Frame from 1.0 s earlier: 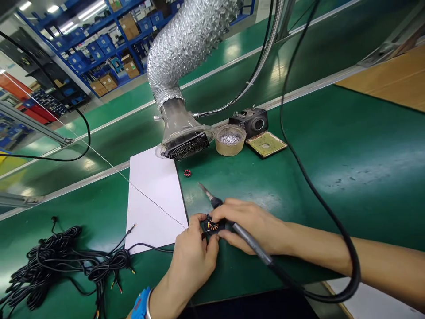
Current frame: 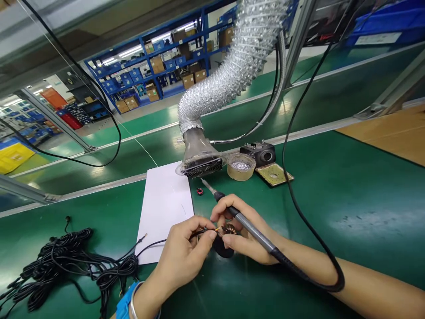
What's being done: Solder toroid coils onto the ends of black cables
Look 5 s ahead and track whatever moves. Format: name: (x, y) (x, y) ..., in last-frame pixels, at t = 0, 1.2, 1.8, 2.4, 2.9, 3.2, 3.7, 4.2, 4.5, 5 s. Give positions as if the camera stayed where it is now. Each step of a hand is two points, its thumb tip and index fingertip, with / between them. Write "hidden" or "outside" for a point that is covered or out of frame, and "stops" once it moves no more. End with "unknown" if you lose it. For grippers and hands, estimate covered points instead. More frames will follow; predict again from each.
soldering iron: (244, 222) (243, 232) (244, 233) (246, 236) (248, 234) (245, 234) (242, 233) (243, 233) (243, 233) (246, 233)
copper-wound toroid coil: (228, 230) (230, 246) (232, 242) (234, 238) (230, 237) (224, 238) (227, 240) (227, 237) (227, 236) (233, 237)
bundled black cable: (125, 266) (136, 253) (135, 253) (135, 252) (135, 250) (132, 252) stops
left hand: (213, 232)/(215, 234) (210, 243)/(216, 241) (211, 243)/(216, 241) (212, 241)/(216, 242) (211, 240)/(215, 242) (210, 241)/(214, 242) (213, 245)/(216, 242) (212, 244)/(215, 247) (212, 243)/(213, 247) (213, 244)/(215, 243)
right hand: (222, 238)/(218, 217) (222, 234)/(216, 221) (229, 245)/(217, 226) (226, 243)/(215, 224) (225, 250)/(213, 223) (226, 251)/(214, 224) (224, 252)/(213, 227) (220, 243)/(215, 226) (218, 239)/(214, 223) (223, 243)/(215, 222)

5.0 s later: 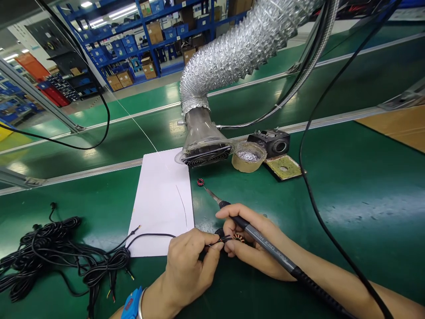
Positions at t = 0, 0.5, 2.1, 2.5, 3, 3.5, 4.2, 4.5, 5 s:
soldering iron: (255, 234) (256, 232) (248, 228) (158, 177) (163, 172) (192, 195) (261, 243) (266, 232) (252, 241)
copper-wound toroid coil: (239, 237) (240, 235) hidden hidden hidden (166, 168) stops
red toroid coil: (200, 182) (200, 182) (200, 182) hidden hidden hidden (197, 183) (219, 233) (223, 239)
bundled black cable: (119, 259) (119, 258) (76, 268) (77, 189) (96, 185) (91, 181) stops
left hand: (215, 243)/(217, 242) (216, 244)/(219, 241) (67, 270)/(74, 255) (69, 191)/(63, 189) (94, 186)/(90, 183) (130, 191)/(132, 191) (204, 189)/(198, 186) (223, 235)/(214, 233) (227, 250)/(227, 234)
right hand: (226, 243)/(217, 218) (229, 239)/(222, 222) (219, 229)/(215, 222) (149, 174)/(151, 169) (155, 172)/(157, 165) (175, 192)/(170, 188) (242, 239)/(240, 240) (254, 229)/(246, 226) (248, 252)/(235, 240)

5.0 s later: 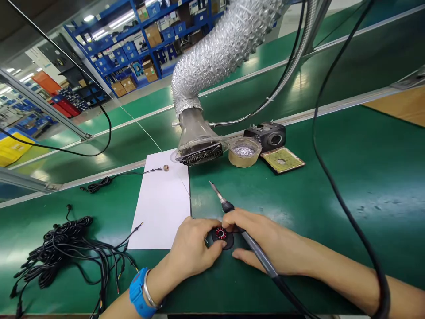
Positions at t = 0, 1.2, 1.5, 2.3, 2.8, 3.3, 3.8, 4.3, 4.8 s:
soldering iron: (245, 234) (247, 247) (249, 244) (235, 252) (245, 249) (234, 249) (249, 227) (247, 232) (244, 230)
thin solder wire: (159, 149) (159, 149) (155, 157) (161, 155) (170, 151) (164, 152) (171, 152) (167, 155) (165, 155)
left hand: (223, 243)/(223, 228) (217, 231)/(211, 244) (221, 242)/(220, 256) (216, 239)/(215, 244) (209, 233)/(213, 229) (210, 233)/(209, 244) (212, 234)/(213, 235) (213, 237)/(213, 237) (216, 242)/(212, 235)
right hand: (242, 244)/(227, 233) (237, 241)/(229, 247) (238, 238)/(231, 243) (226, 235)/(220, 241) (233, 238)/(223, 243) (226, 237)/(215, 238) (244, 231)/(230, 222) (237, 231)/(227, 228) (234, 228)/(225, 227)

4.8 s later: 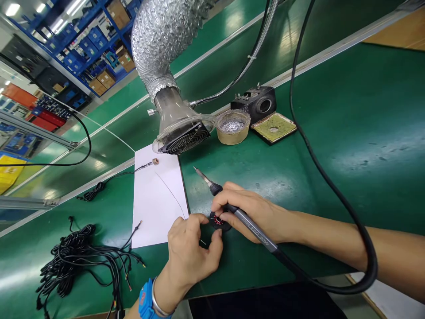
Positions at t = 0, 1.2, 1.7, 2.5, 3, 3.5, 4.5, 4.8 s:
soldering iron: (238, 213) hidden hidden (244, 213) (233, 206) (229, 207) (232, 219) (230, 211)
bundled black cable: hidden hidden hidden (120, 256) (111, 259) (107, 260) (110, 254) (111, 254)
thin solder wire: (135, 152) hidden hidden (120, 144) (120, 144) (120, 144) (134, 144) (135, 149)
left hand: (214, 228)/(209, 223) (60, 277)/(72, 253) (31, 274)/(40, 264) (158, 192)/(158, 186) (192, 212)/(194, 213) (197, 215)/(201, 229) (193, 212)/(203, 213) (202, 216)/(205, 226)

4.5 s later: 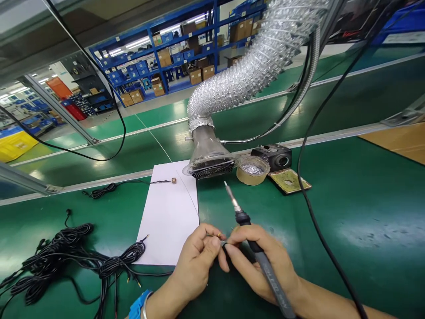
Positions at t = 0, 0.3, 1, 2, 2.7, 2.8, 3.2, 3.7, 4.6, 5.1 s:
soldering iron: (259, 253) (257, 245) (246, 260) (259, 260) (337, 277) (336, 277) (331, 281) (327, 318) (324, 312) (252, 275)
thin solder wire: (167, 157) (167, 161) (158, 165) (154, 176) (156, 174) (156, 174) (156, 175) (156, 175) (156, 174) (155, 182)
left hand: (219, 236)/(223, 240) (225, 242)/(223, 255) (222, 251)/(227, 259) (222, 245)/(222, 256) (224, 245)/(224, 255) (225, 245)/(225, 255) (224, 246)/(224, 255) (224, 246)/(225, 255) (224, 247)/(224, 255) (224, 251)/(224, 268)
right hand: (232, 243)/(233, 242) (232, 244)/(231, 238) (229, 248)/(223, 253) (241, 247)/(227, 249) (279, 256)/(272, 250) (278, 255)/(272, 251) (276, 262)/(270, 257) (277, 288)/(263, 274) (282, 285)/(270, 261) (238, 255)/(223, 253)

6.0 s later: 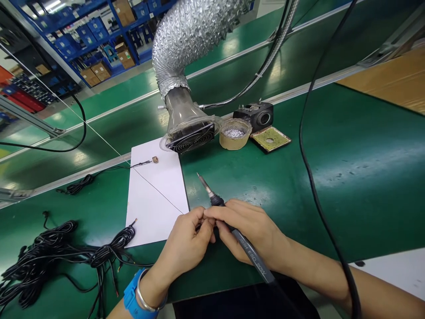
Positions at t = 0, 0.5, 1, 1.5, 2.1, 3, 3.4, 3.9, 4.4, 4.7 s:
soldering iron: (238, 234) (260, 234) (333, 252) (329, 250) (330, 256) (314, 237) (244, 211) (244, 219) (246, 227) (249, 227)
thin solder wire: (130, 166) (131, 169) (132, 171) (134, 171) (135, 174) (136, 173) (136, 171) (135, 169) (134, 166) (134, 163)
left hand: (213, 215)/(214, 232) (212, 218)/(212, 230) (213, 217)/(213, 230) (215, 218)/(214, 231) (216, 219)/(216, 231) (211, 213)/(213, 227) (211, 211)/(213, 223) (217, 217)/(219, 229) (213, 217)/(216, 227) (214, 221)/(215, 228)
right hand: (224, 222)/(206, 216) (240, 219)/(223, 216) (277, 242)/(264, 231) (275, 241)/(261, 231) (280, 247)/(262, 234) (267, 215)/(261, 197) (229, 208)/(217, 202) (227, 216)/(217, 214) (228, 219)/(217, 219) (229, 218)/(219, 216)

